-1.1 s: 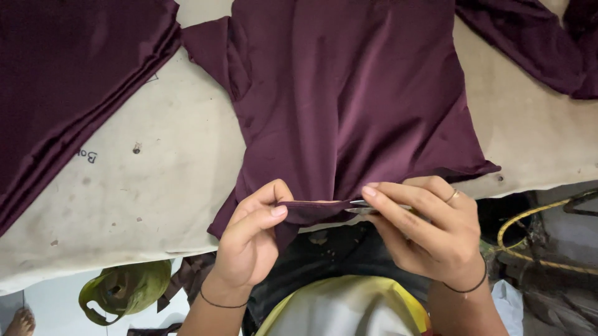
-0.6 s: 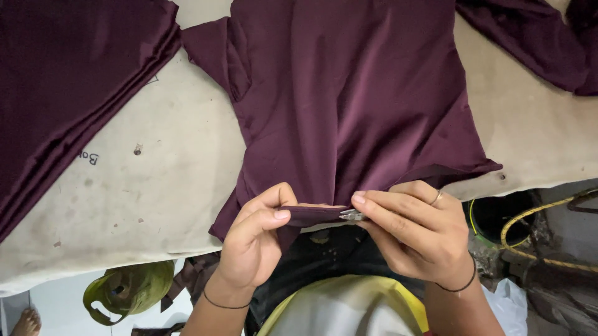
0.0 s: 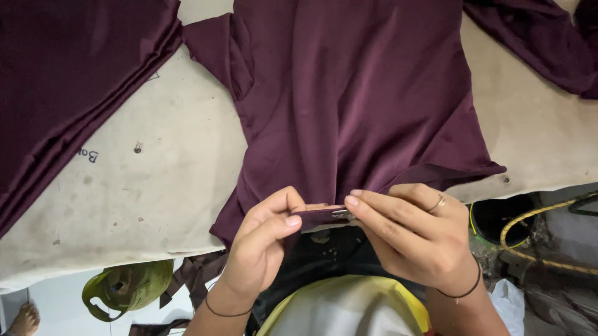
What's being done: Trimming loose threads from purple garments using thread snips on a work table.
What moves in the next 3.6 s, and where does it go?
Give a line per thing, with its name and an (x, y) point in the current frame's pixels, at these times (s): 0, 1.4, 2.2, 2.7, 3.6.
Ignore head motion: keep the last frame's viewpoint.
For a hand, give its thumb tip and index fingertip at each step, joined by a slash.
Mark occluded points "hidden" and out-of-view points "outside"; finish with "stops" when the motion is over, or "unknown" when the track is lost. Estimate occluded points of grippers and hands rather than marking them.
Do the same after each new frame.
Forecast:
purple long-sleeved blouse: (351, 95) (355, 97) (345, 103) (339, 99) (339, 96)
metal thread snips: (353, 215) (364, 222) (488, 180) (513, 169) (467, 172)
left hand: (299, 218)/(294, 227) (306, 223)/(304, 234) (128, 201)/(141, 215) (152, 184)/(159, 196) (219, 192)/(195, 172)
right hand: (360, 206)/(350, 201) (361, 222)/(342, 210) (470, 186)/(457, 169) (476, 166)/(481, 166) (449, 172)/(449, 164)

